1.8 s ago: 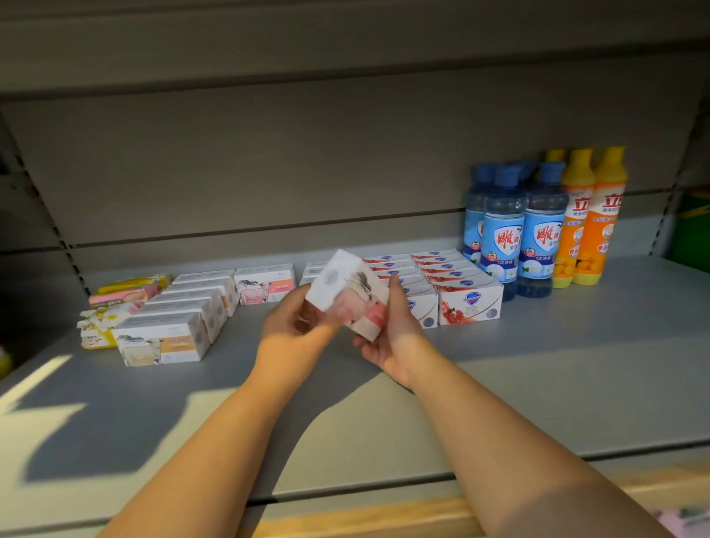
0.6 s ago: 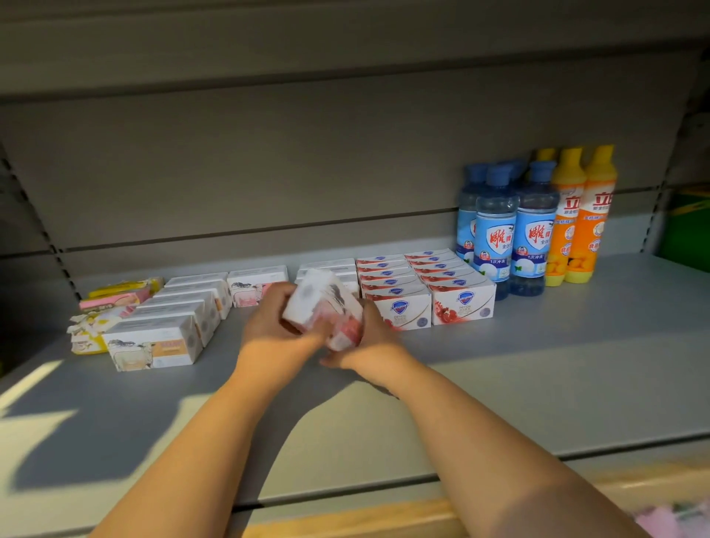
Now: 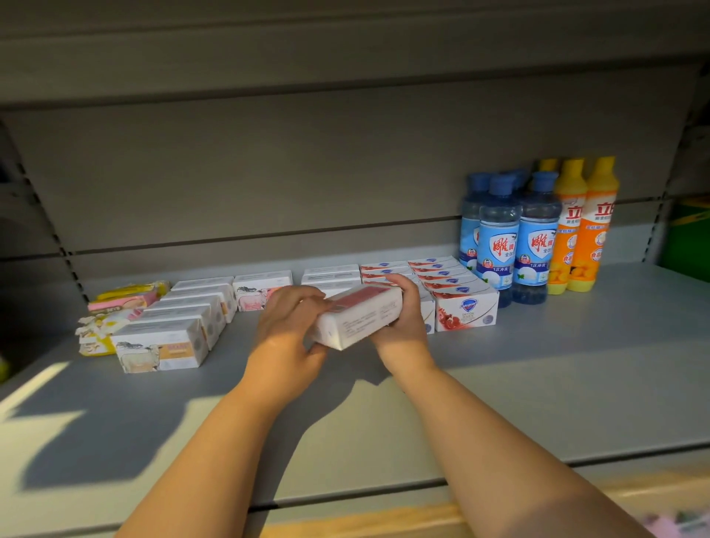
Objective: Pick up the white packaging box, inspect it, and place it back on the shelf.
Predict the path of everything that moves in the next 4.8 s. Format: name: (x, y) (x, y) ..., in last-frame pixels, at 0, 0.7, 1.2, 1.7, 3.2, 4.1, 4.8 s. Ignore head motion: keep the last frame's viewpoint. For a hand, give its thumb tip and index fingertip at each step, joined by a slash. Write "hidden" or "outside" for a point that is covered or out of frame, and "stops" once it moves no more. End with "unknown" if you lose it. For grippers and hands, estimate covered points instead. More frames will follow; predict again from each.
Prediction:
white and pink soap box: (358, 314) (311, 349) (338, 313) (336, 314) (324, 315) stops
white and pink soap box: (262, 288) (262, 288) (262, 288) (262, 288) (271, 262) (322, 310) (337, 295)
left hand: (324, 335)/(330, 304) (307, 355)/(293, 337) (333, 325)/(305, 286) (339, 316)/(309, 279) (281, 255)/(256, 265) (322, 275)/(323, 279) (311, 271)/(331, 280)
right hand: (361, 315)/(376, 282) (341, 360)/(343, 335) (352, 358)/(363, 345) (350, 359)/(356, 349) (332, 366)/(319, 353) (334, 327)/(343, 289) (349, 312)/(361, 281)

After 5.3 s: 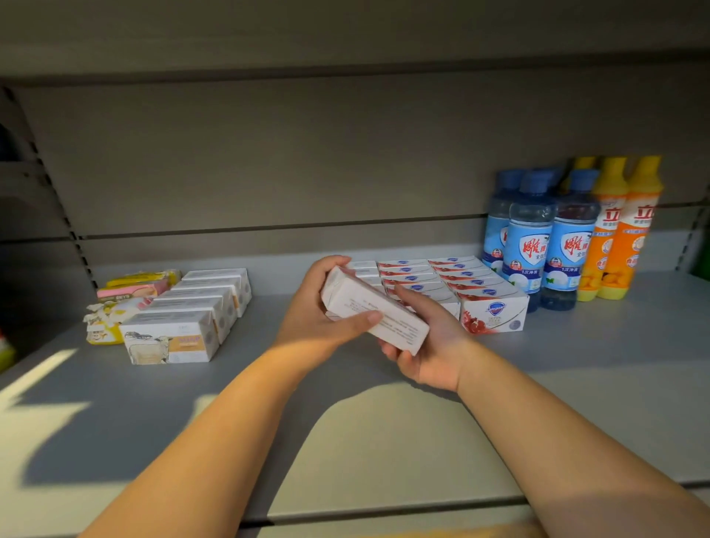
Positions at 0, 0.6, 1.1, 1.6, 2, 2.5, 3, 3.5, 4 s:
white and pink soap box: (375, 311) (372, 282) (377, 279) (367, 309) (387, 332) (351, 368) (306, 359) (311, 330) (296, 336)
left hand: (379, 319)/(353, 262) (343, 270)/(345, 294) (378, 287)/(368, 267) (370, 329)/(383, 354) (356, 278)/(364, 298) (336, 349)/(342, 330) (283, 345)/(278, 326) (269, 356)/(277, 356) (216, 326)/(223, 329)
right hand: (390, 284)/(362, 315) (399, 273)/(386, 286) (406, 273)/(385, 277) (341, 333)/(356, 273) (383, 280)/(371, 313) (346, 330)/(350, 304) (325, 347)/(319, 304) (334, 322)/(333, 284) (306, 350)/(293, 326)

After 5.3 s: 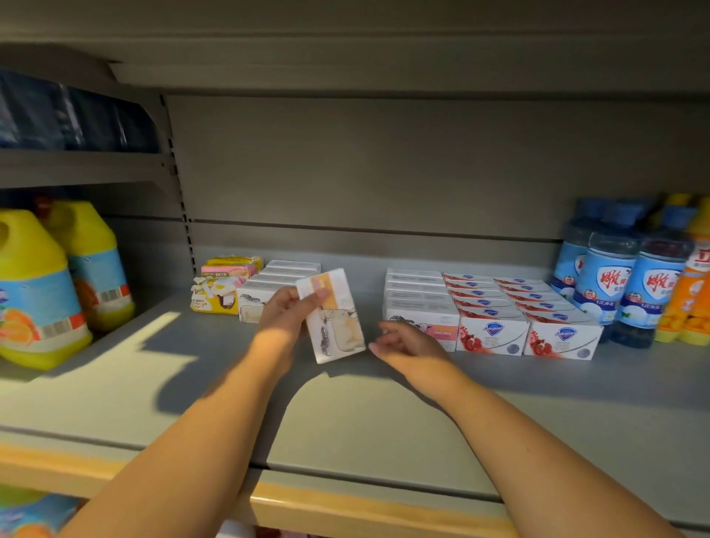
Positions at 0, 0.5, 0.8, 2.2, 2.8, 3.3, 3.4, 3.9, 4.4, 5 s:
white and orange soap box: (332, 315) (366, 312) (360, 314) (377, 315) (386, 333) (369, 311) (373, 305) (382, 331) (364, 337) (363, 294)
left hand: (324, 294)/(316, 296) (348, 295)/(358, 301) (355, 307)/(360, 295) (344, 295)/(348, 299) (383, 358)/(377, 315) (354, 296)/(371, 319) (354, 293)/(369, 315) (365, 339)/(355, 316) (357, 343)/(351, 316) (356, 301)/(356, 272)
right hand: (368, 344)/(372, 325) (374, 340)/(382, 311) (388, 335)/(381, 300) (376, 320)/(399, 285) (409, 304)/(382, 334) (356, 349)/(355, 332) (365, 341)/(364, 326) (403, 325)/(408, 299) (385, 358)/(392, 313) (395, 360)/(379, 350)

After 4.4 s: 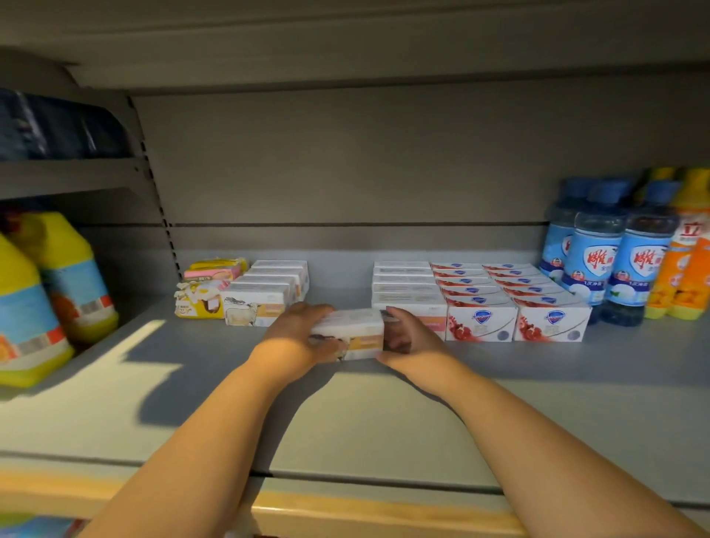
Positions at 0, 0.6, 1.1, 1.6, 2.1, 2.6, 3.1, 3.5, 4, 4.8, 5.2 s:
white and orange soap box: (347, 334) (348, 288) (356, 273) (355, 273) stops
white and orange soap box: (256, 305) (256, 305) (256, 305) (256, 305) (256, 305) (272, 298) (397, 278) (425, 310) (398, 286) (409, 297) (393, 304)
left hand: (344, 340)/(337, 312) (343, 297)/(343, 267) (335, 286)/(341, 256) (342, 280)/(339, 260) (291, 312)/(290, 284) (300, 305)/(294, 281) (375, 265)/(379, 264) (413, 318)/(411, 311) (391, 289)/(395, 290) (390, 291)/(401, 287) (346, 269)/(384, 263)
right hand: (373, 353)/(379, 308) (384, 355)/(368, 345) (383, 354)/(366, 349) (385, 354)/(372, 351) (389, 350)/(373, 351) (388, 353)/(382, 354) (391, 335)/(413, 293) (443, 286)/(455, 279) (406, 303)/(402, 311) (417, 302)/(421, 295) (405, 322)/(406, 294)

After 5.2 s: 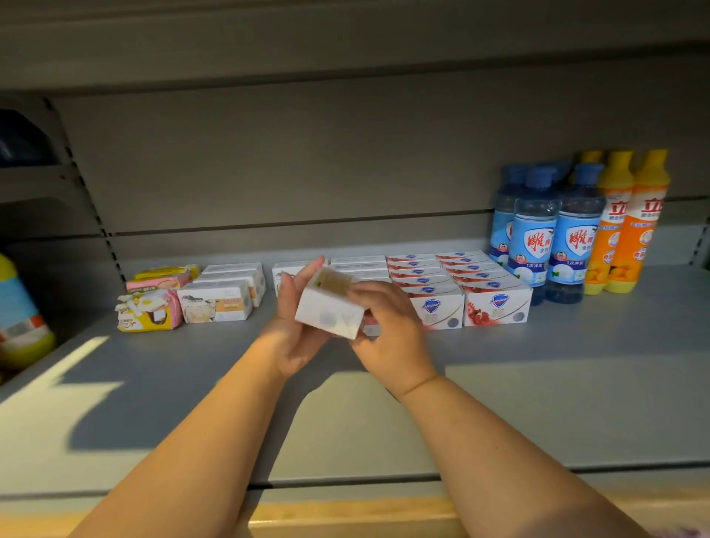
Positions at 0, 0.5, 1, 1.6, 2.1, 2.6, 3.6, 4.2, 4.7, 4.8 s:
white and orange soap box: (332, 302) (352, 287) (343, 305) (331, 286) (333, 279) (329, 289) (350, 297) stops
left hand: (284, 269)/(327, 260) (320, 258)/(333, 254) (360, 325)/(350, 274) (299, 261)/(326, 269) (283, 262)/(326, 272) (292, 260)/(324, 272) (302, 272)/(317, 315) (348, 318)/(358, 350) (324, 280)/(327, 281) (342, 298)/(332, 276)
right hand: (350, 318)/(348, 289) (349, 311)/(369, 285) (365, 288)/(343, 321) (351, 298)/(352, 306) (345, 310)/(355, 279) (342, 318)/(355, 285) (353, 299)/(369, 275) (334, 320)/(356, 271) (343, 328)/(380, 281) (339, 335)/(373, 288)

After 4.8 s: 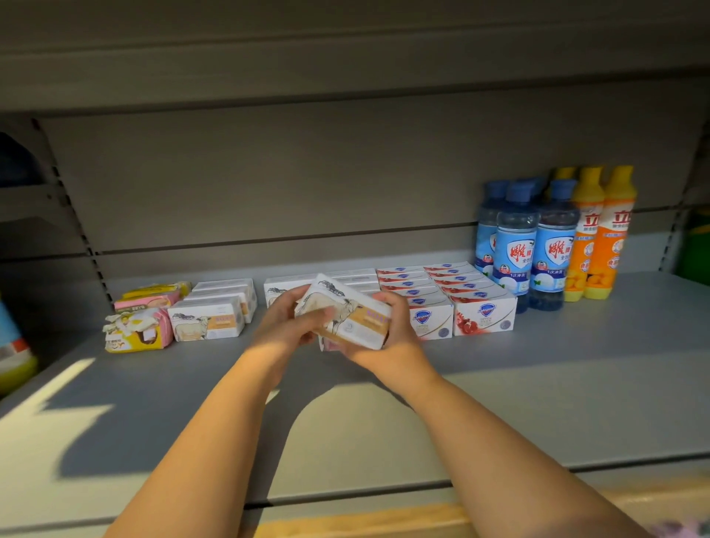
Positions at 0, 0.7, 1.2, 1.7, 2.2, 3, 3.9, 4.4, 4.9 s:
white and orange soap box: (345, 313) (258, 362) (287, 310) (298, 295) (276, 299) stops
white and orange soap box: (206, 319) (206, 319) (206, 319) (206, 319) (206, 319) (205, 316) (342, 285) (373, 304) (379, 303)
left hand: (337, 312)/(326, 291) (281, 367)/(265, 331) (291, 331)/(277, 288) (303, 312)/(289, 276) (272, 294)/(262, 269) (226, 322)/(221, 307) (326, 259)/(330, 274) (365, 306)/(366, 286) (377, 319)/(370, 281)
right hand: (335, 348)/(367, 301) (332, 387)/(320, 361) (326, 384)/(319, 367) (325, 379)/(317, 361) (327, 375)/(320, 364) (327, 376)/(322, 368) (351, 311)/(346, 312) (405, 284)/(395, 292) (412, 283)/(395, 293)

